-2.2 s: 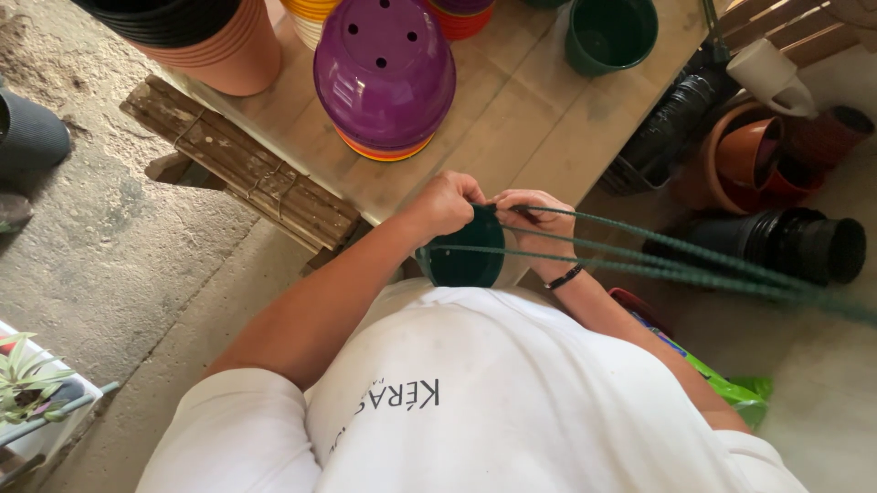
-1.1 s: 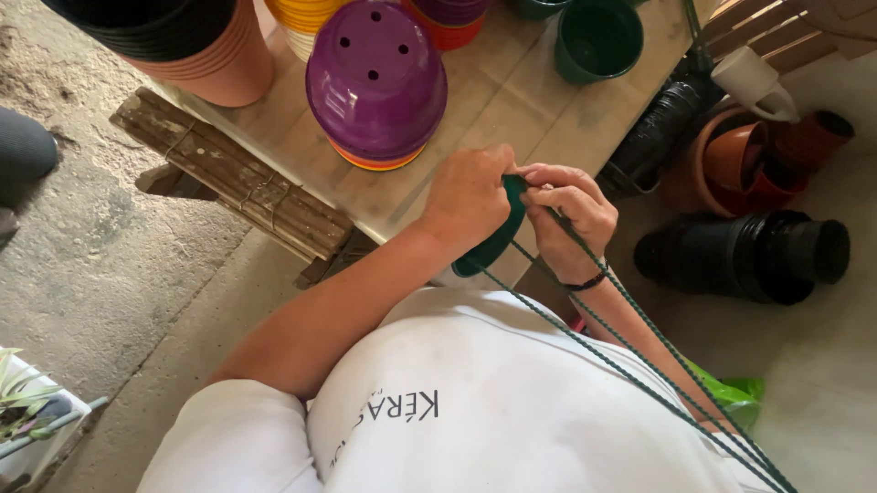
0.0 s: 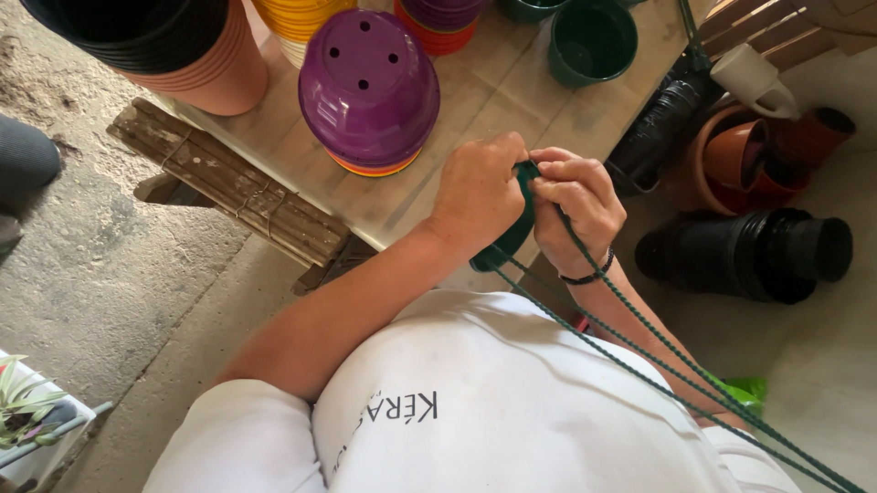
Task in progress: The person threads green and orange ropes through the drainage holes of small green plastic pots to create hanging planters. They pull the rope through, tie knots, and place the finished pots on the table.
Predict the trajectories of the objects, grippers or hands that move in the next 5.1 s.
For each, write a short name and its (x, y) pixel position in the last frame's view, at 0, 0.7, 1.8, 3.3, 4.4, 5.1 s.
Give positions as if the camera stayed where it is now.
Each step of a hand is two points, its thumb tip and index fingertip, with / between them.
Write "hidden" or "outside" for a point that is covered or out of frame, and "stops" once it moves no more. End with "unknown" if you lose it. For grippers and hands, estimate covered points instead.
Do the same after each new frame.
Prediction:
small green plastic pot: (502, 219) (476, 205) (494, 202) (522, 201) (517, 218) (516, 206)
green three-strand pot hanger: (665, 353) (692, 343) (708, 192) (751, 321) (732, 356) (712, 362)
left hand: (504, 165)/(518, 167) (496, 181)/(511, 183) (465, 166)/(499, 138) (448, 448)/(494, 387) (515, 180)/(567, 150) (514, 173)/(554, 136)
right hand: (532, 170)/(530, 185) (523, 180)/(527, 181) (496, 203)/(500, 188) (573, 170)/(583, 167) (558, 170)/(569, 166) (581, 160)/(587, 154)

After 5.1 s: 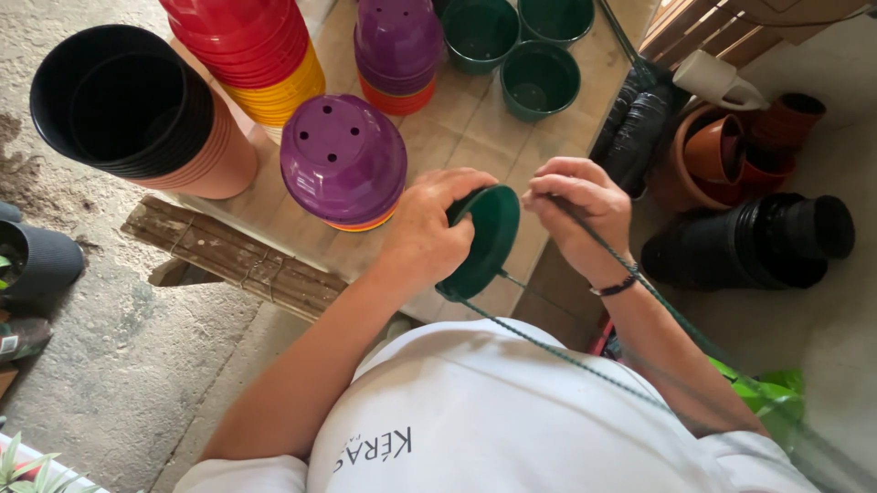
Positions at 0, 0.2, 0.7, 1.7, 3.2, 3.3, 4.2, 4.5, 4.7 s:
small green plastic pot: (478, 244) (480, 244) (484, 250) (488, 253) (489, 258) (488, 258) (485, 247) (517, 232) (565, 198)
green three-strand pot hanger: (678, 363) (679, 375) (674, 373) (673, 372) (682, 349) (684, 360) (722, 128) (718, 85) (734, 64)
left hand: (472, 215)/(500, 178) (473, 218)/(500, 181) (479, 219)/(505, 187) (481, 223)/(514, 187) (489, 224)/(516, 210) (490, 224)/(510, 204) (478, 212)/(478, 193) (461, 197)/(465, 191) (449, 199)/(448, 187)
right hand: (528, 195)/(530, 189) (530, 202)/(538, 189) (516, 210)/(531, 198) (509, 211)/(529, 203) (502, 209)/(524, 210) (505, 208)/(527, 209) (515, 245)/(518, 230) (552, 237)/(559, 222) (597, 208)/(605, 195)

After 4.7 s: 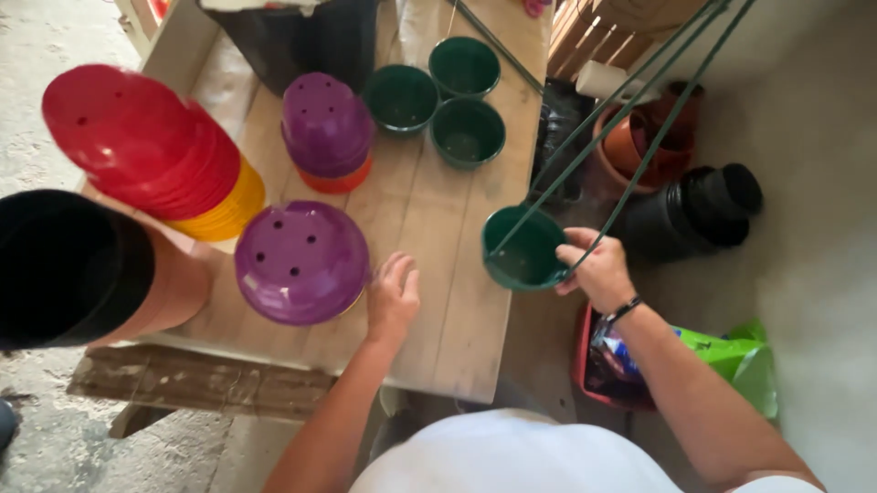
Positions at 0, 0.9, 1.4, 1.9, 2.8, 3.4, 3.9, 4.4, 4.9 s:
small green plastic pot: (525, 248) (529, 27) (501, 15) (502, 19) stops
green three-strand pot hanger: (634, 107) outside outside outside outside outside hidden hidden hidden
small green plastic pot: (467, 133) (467, 133) (467, 133) (467, 133) (467, 133) (467, 133) (467, 133) (467, 133) (463, 156)
green three-strand pot hanger: (496, 44) (496, 44) (496, 44) (496, 44) (496, 44) (496, 44) (506, 51) (568, 102) (571, 165)
left hand: (416, 272)/(412, 260) (437, 281)/(416, 261) (438, 276)/(419, 257) (438, 276)/(419, 257) (439, 274)/(421, 257) (440, 273)/(422, 256) (435, 280)/(417, 261) (435, 275)/(422, 261) (455, 204)/(454, 194)
right hand: (557, 250)/(559, 236) (566, 20)/(561, 20) (539, 6)/outside (545, 14)/(540, 10) outside (533, 77)/(537, 68) (560, 97)/(550, 86) (617, 196)/(614, 179) (638, 283)/(636, 265)

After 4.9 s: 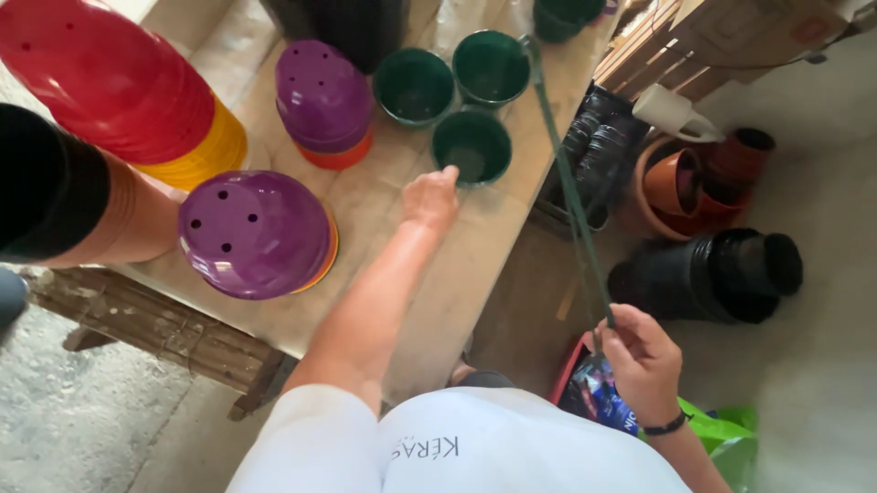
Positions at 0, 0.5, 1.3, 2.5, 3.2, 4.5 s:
small green plastic pot: (471, 147) (429, 238) (435, 230) (435, 230) (435, 230) (513, 306)
green three-strand pot hanger: (567, 185) (506, 213) (575, 261) (632, 391) (578, 334) (627, 324)
left hand: (448, 195)/(450, 184) (418, 289)/(416, 256) (477, 348)/(482, 330) (506, 328)/(515, 305) (420, 230)/(408, 206) (499, 294)/(541, 250)
right hand: (604, 330)/(607, 310) (564, 332)/(562, 311) (499, 343)/(502, 309) (563, 322)/(550, 322) (554, 302)/(550, 291) (544, 278)/(549, 271)

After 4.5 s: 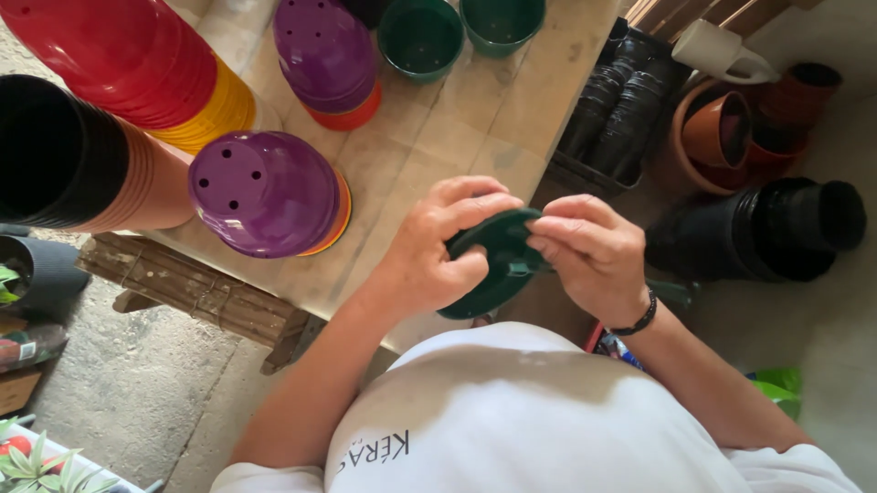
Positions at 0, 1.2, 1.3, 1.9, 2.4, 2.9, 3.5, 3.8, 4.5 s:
small green plastic pot: (491, 263) (508, 219) (504, 217) (469, 213) (463, 213) (478, 220) (485, 227) (489, 229) (488, 234)
green three-strand pot hanger: (603, 277) (560, 256) (557, 257) (572, 271) (582, 230) (569, 240) (558, 234) (645, 290) (667, 296)
left hand: (477, 251)/(517, 203) (499, 253)/(477, 187) (497, 251)/(468, 191) (443, 225)/(452, 176) (449, 224)/(488, 192) (471, 235)/(506, 205) (480, 242)/(519, 215) (484, 248)/(525, 224) (486, 248)/(521, 223)
right hand: (529, 234)/(533, 226) (558, 207)/(562, 193) (556, 207)/(561, 192) (562, 210)/(565, 197) (584, 225)/(587, 208) (575, 222)/(581, 214) (563, 234)/(566, 215) (553, 240)/(553, 228) (555, 240)/(554, 238)

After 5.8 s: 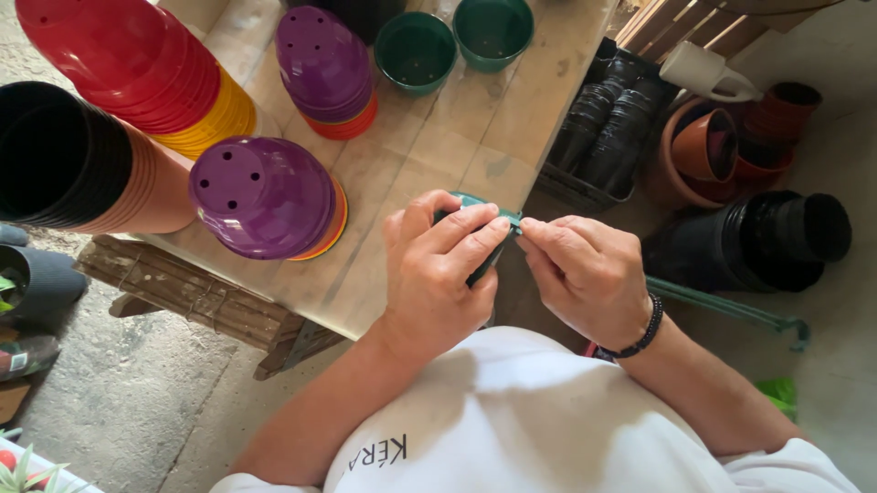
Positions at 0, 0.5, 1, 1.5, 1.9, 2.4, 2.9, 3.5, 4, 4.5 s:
small green plastic pot: (476, 234) (462, 256) (446, 259) (445, 275) (443, 252) (434, 253) (411, 292) stops
green three-strand pot hanger: (665, 288) (668, 283) (552, 169) (625, 142) (561, 93) (559, 86) (490, 86) (435, 115) (464, 140) (569, 178)
left hand: (486, 251)/(510, 225) (447, 240)/(471, 204) (418, 244)/(430, 204) (415, 261)/(425, 230) (414, 237)/(417, 216) (414, 238)/(404, 218) (414, 242)/(422, 220) (430, 234)/(430, 226) (426, 252)/(425, 251) (447, 271)/(445, 264)
right hand: (533, 233)/(522, 230) (535, 228)/(523, 217) (527, 250)/(517, 235) (529, 215)/(516, 187) (511, 247)/(510, 223) (464, 253)/(464, 248) (437, 261)/(439, 254) (450, 265)/(451, 253) (470, 253)/(469, 250) (473, 258)/(480, 248)

